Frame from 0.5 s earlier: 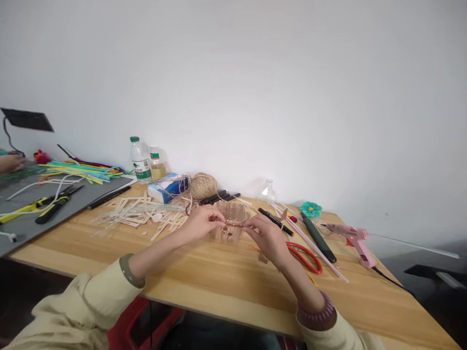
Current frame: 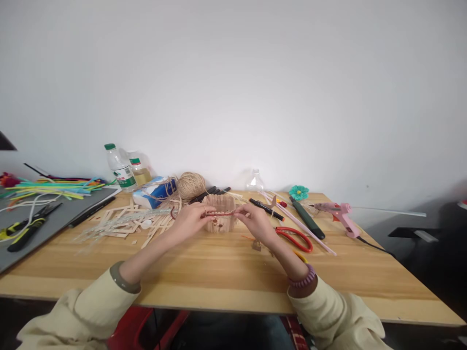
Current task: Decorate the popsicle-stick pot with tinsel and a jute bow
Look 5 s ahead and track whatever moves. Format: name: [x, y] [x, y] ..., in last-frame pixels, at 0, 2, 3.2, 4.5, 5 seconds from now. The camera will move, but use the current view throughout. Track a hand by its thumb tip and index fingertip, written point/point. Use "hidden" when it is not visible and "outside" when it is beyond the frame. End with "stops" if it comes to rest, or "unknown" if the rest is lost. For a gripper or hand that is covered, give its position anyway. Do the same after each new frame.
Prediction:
red tinsel stem: [221, 213] [223, 212] [226, 211] [224, 186] [221, 201]
bunch of silver tinsel stems: [113, 224] [113, 224] [113, 224] hidden [142, 175]

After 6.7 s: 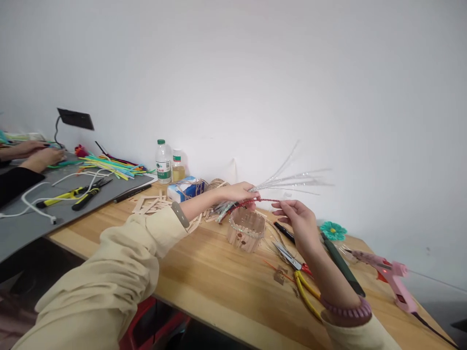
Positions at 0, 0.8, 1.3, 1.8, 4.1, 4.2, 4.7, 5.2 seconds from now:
popsicle-stick pot: [246, 229] [246, 229] [246, 229] [246, 229] [242, 228] [244, 227] [261, 218] [265, 216]
bunch of silver tinsel stems: [274, 184] [266, 193] [297, 210] [289, 188] [241, 194] [246, 200] [243, 194] [243, 194]
left hand: [261, 196]/[258, 204] [252, 194]/[247, 197] [283, 210]/[271, 201] [253, 175]/[262, 180] [234, 196]/[239, 198] [237, 198]/[242, 200] [251, 218]/[254, 208] [250, 218]/[256, 212]
right hand: [280, 200]/[279, 205] [306, 199]/[323, 183] [313, 218]/[312, 226] [322, 207]/[317, 202] [251, 228]/[248, 221] [248, 238]/[245, 233] [276, 223]/[275, 212] [274, 226]/[269, 210]

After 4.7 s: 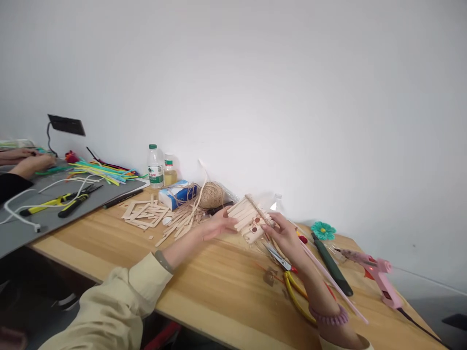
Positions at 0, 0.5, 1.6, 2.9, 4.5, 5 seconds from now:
popsicle-stick pot: [250, 219] [253, 217] [245, 218] [245, 221] [234, 221] [239, 228]
left hand: [238, 219]/[242, 209] [237, 218]/[244, 213] [247, 232]/[240, 209] [245, 238]/[244, 213] [231, 241]/[227, 208] [212, 213]/[219, 196]
right hand: [262, 223]/[262, 213] [258, 226]/[255, 211] [251, 235]/[248, 234] [250, 241]/[246, 239] [268, 233]/[270, 229] [275, 227]/[276, 223]

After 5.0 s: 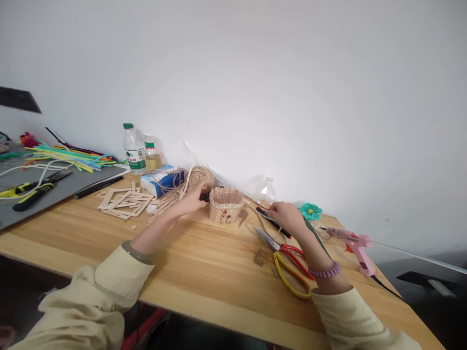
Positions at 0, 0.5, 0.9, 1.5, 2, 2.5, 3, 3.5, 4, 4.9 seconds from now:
red tinsel stem: [247, 197] [254, 192] [270, 196] [274, 198] [279, 197] [289, 189] [339, 187] [281, 194] [247, 181] [239, 201]
bunch of silver tinsel stems: [226, 183] [237, 182] [242, 181] [249, 188] [246, 188] [246, 191] [250, 199] stops
left hand: [202, 199]/[209, 181] [243, 192]/[253, 191] [270, 201]/[271, 198] [272, 204]/[274, 203] [280, 201]/[273, 204] [266, 195]/[266, 197] [272, 183]/[272, 189] [283, 196]/[283, 207] [247, 184]/[246, 188] [243, 187]/[238, 187]
right hand: [267, 210]/[268, 207] [270, 201]/[270, 198] [275, 200]/[272, 204] [281, 200]/[278, 204] [284, 199]/[281, 207] [331, 191]/[320, 195] outside/[453, 214] [327, 197]/[321, 198] [288, 212]/[288, 206] [270, 203]/[267, 197]

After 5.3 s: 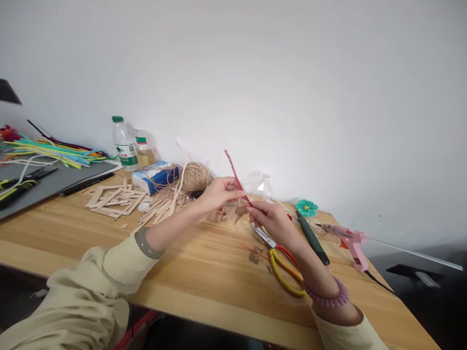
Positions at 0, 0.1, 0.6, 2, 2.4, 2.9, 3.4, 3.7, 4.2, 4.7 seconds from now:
popsicle-stick pot: [221, 211] [221, 211] [221, 211] [221, 211] [223, 203] [227, 211] [228, 224] [230, 219] [220, 204] [219, 211]
red tinsel stem: [244, 193] [243, 188] [244, 190] [240, 209] [244, 207] [231, 217] [231, 218] [233, 214] [270, 190] [254, 192]
left hand: [250, 193]/[244, 192] [247, 186]/[243, 187] [224, 169]/[222, 170] [233, 204]/[233, 208] [212, 210]/[215, 209] [228, 216]/[230, 209] [228, 224]/[232, 219] [229, 222]/[237, 213] [207, 209]/[212, 205] [197, 202]/[205, 209]
right hand: [249, 206]/[244, 214] [254, 201]/[246, 208] [266, 206]/[259, 212] [252, 213]/[247, 220] [254, 212]/[248, 215] [239, 218]/[236, 220] [240, 219]/[234, 220] [240, 219]/[235, 217] [276, 193]/[271, 192] [255, 179]/[251, 167]

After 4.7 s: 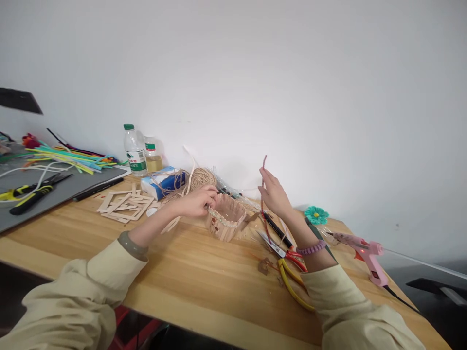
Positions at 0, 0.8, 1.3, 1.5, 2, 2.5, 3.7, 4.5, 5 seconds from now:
red tinsel stem: [262, 199] [251, 190] stops
piece of jute twine: hidden [267, 236] [273, 237] [282, 215] [266, 216] [249, 220] [243, 308] [239, 303] [241, 266]
left hand: [204, 209]/[211, 215] [204, 205]/[217, 213] [211, 196]/[219, 201] [231, 201]/[239, 203] [270, 227]/[263, 223] [230, 208]/[240, 191] [229, 317]/[222, 311] [236, 278]/[243, 257] [252, 232]/[246, 232]
right hand: [262, 185]/[258, 173] [271, 248]/[269, 252] [275, 232]/[276, 238] [281, 210]/[285, 216] [268, 214]/[269, 212] [264, 230]/[264, 234] [303, 312]/[301, 327] [275, 264]/[274, 273] [259, 248]/[257, 239]

